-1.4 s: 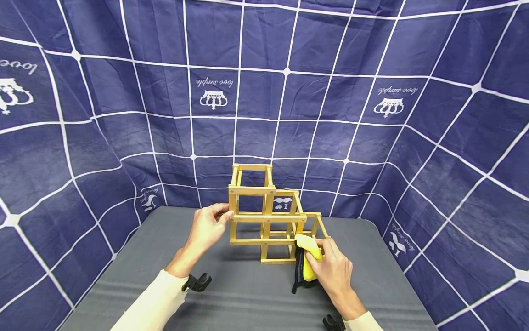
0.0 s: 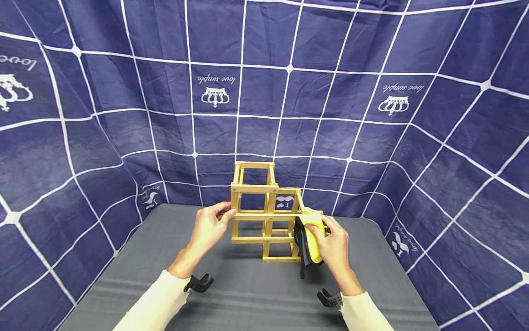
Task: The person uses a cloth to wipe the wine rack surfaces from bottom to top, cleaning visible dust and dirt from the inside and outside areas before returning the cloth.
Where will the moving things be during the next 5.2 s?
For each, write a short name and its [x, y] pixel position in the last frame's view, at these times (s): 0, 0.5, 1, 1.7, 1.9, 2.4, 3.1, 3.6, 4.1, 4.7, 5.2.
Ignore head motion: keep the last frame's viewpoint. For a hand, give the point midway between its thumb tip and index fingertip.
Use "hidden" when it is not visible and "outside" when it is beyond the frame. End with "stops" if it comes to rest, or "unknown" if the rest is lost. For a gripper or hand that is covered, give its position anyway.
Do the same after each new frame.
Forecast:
yellow and black cloth: [310, 239] [303, 246] [302, 244] [268, 244] [267, 245] [269, 244] [257, 250] [235, 246] [236, 247] [263, 249] [279, 216]
left hand: [230, 210] [230, 209] [232, 210] [233, 211] [233, 211] [234, 211] [233, 207] [231, 207] [230, 207] [230, 195] [232, 187]
right hand: [310, 223] [301, 231] [305, 228] [270, 229] [266, 232] [269, 228] [257, 237] [233, 232] [234, 231] [261, 232] [268, 220]

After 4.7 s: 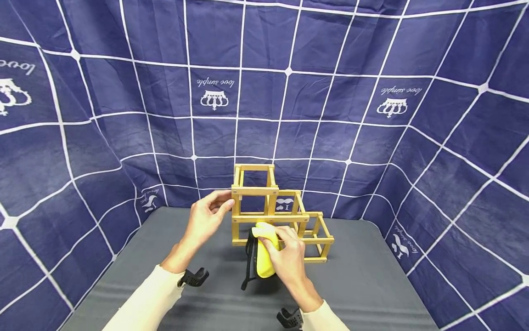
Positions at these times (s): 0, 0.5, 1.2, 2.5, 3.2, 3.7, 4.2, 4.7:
yellow and black cloth: [262, 252] [278, 219] [251, 222] [304, 223] [254, 232] [273, 234] [300, 208] [289, 214]
right hand: [261, 235] [268, 222] [237, 222] [293, 223] [239, 228] [270, 220] [302, 188] [287, 197]

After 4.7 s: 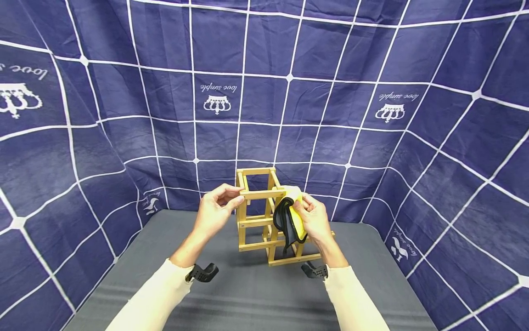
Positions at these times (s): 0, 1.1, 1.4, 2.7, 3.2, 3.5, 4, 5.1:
yellow and black cloth: [290, 216] [285, 219] [287, 219] [246, 232] [252, 228] [274, 226] [279, 182] [282, 192]
right hand: [288, 199] [278, 205] [285, 202] [240, 216] [248, 209] [273, 208] [265, 185] [272, 194]

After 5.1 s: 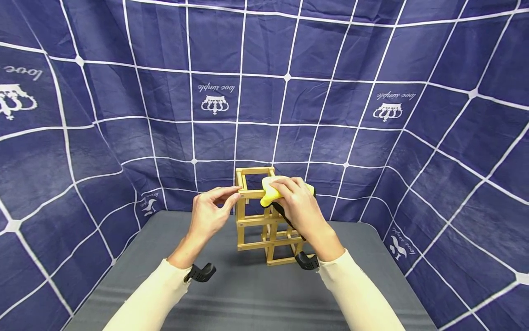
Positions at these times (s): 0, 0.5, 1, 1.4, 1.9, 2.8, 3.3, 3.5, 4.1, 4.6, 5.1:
yellow and black cloth: [281, 192] [292, 209] [315, 215] [337, 230] [346, 248] [341, 259] [331, 263] [328, 263] [322, 270] [321, 272] [297, 281]
left hand: [236, 192] [232, 191] [225, 187] [252, 214] [302, 226] [281, 228] [265, 227] [259, 224] [250, 216] [247, 269] [257, 271]
right hand: [270, 194] [292, 197] [318, 201] [339, 212] [350, 235] [345, 247] [335, 250] [332, 250] [322, 256] [320, 258] [290, 277]

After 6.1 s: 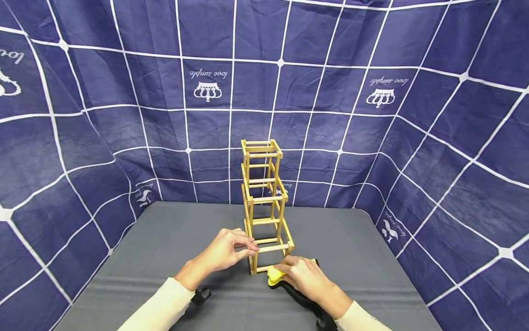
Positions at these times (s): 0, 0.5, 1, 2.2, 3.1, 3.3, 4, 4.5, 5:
yellow and black cloth: [285, 279] [282, 273] [272, 271] [290, 267] [298, 271] [298, 268] [298, 244] [285, 241] [279, 245]
left hand: [254, 256] [253, 257] [251, 254] [251, 257] [251, 258] [252, 257] [244, 211] [249, 204] [248, 204]
right hand: [275, 276] [267, 276] [262, 273] [281, 267] [291, 269] [293, 263] [293, 241] [271, 247] [268, 251]

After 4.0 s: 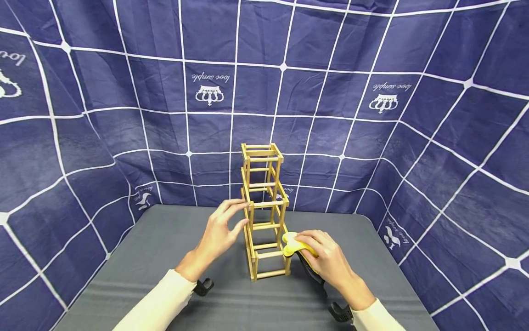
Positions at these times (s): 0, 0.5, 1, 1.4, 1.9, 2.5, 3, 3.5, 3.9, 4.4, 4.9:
yellow and black cloth: [300, 250] [286, 247] [281, 251] [289, 249] [292, 236] [291, 235] [268, 237] [260, 251] [256, 239] [260, 225] [258, 233]
right hand: [295, 247] [272, 253] [269, 257] [280, 250] [285, 233] [283, 233] [258, 233] [246, 250] [245, 236] [256, 222] [250, 229]

